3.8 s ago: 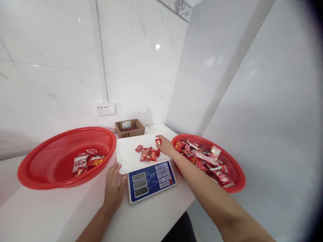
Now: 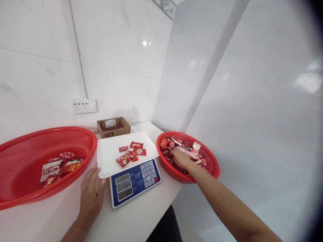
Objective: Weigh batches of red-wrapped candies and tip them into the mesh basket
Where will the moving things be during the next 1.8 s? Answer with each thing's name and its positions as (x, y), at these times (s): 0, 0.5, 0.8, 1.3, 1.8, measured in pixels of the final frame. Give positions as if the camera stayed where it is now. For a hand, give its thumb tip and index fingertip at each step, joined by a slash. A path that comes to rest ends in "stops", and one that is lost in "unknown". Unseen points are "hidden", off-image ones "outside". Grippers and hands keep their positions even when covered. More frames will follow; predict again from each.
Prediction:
right hand: (173, 157)/(170, 157) (171, 162)/(167, 159) (176, 159)/(172, 156) (179, 164)/(174, 159) (164, 150)/(161, 146)

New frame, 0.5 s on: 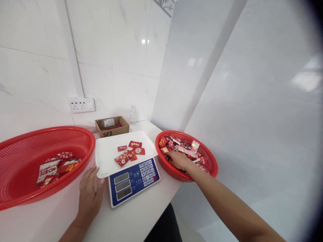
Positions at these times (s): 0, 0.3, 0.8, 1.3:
right hand: (170, 160)/(166, 158) (174, 158)/(170, 155) (178, 163)/(173, 157) (162, 149)/(159, 145)

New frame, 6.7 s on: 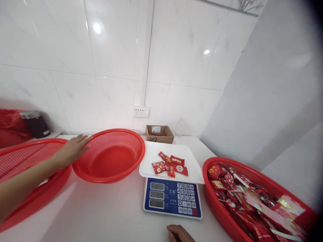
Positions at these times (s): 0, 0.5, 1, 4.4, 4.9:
second red mesh basket: (109, 155) (108, 148) (113, 142) stops
left hand: (88, 147)/(93, 139) (123, 169)/(126, 160) (139, 164)/(140, 153) (169, 154)/(165, 151) (132, 156)/(131, 148)

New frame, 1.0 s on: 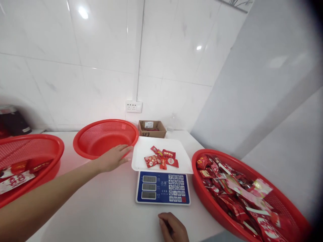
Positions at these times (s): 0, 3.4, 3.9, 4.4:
left hand: (131, 159)/(132, 148) (160, 148)/(157, 145) (123, 151)/(122, 143) (125, 170)/(124, 165)

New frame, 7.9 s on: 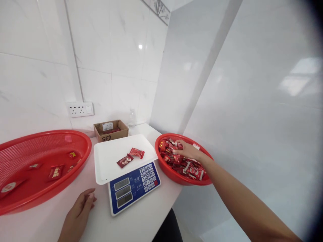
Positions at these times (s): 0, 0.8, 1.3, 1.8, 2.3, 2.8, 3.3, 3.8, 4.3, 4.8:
white and red candy packet: hidden hidden (168, 147) (130, 143) (118, 146) (118, 146) (118, 146) (119, 146) (124, 148) (125, 147)
shiny red candy packet: hidden hidden (174, 154) (140, 150) (137, 153) hidden hidden hidden hidden (136, 158)
right hand: (174, 151)/(175, 142) (175, 146)/(175, 149) (172, 147)/(174, 151) (137, 141)/(136, 145) (136, 152)/(132, 149) (128, 158)/(128, 148) (118, 160)/(123, 149) (116, 161)/(117, 154) (121, 158)/(121, 153) (183, 167)/(181, 166)

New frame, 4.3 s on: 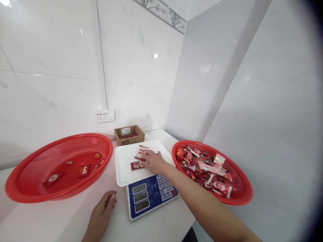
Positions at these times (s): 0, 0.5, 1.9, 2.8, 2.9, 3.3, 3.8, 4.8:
small dark red candy: hidden hidden hidden (186, 148) (177, 144) (152, 149) (149, 149) hidden
right hand: (139, 162)/(138, 157) (205, 178)/(202, 177) (181, 167)/(182, 168) (189, 150)/(187, 149) (184, 147)/(181, 146) (156, 147)/(153, 146) (147, 149)/(145, 147) (140, 157)/(142, 151)

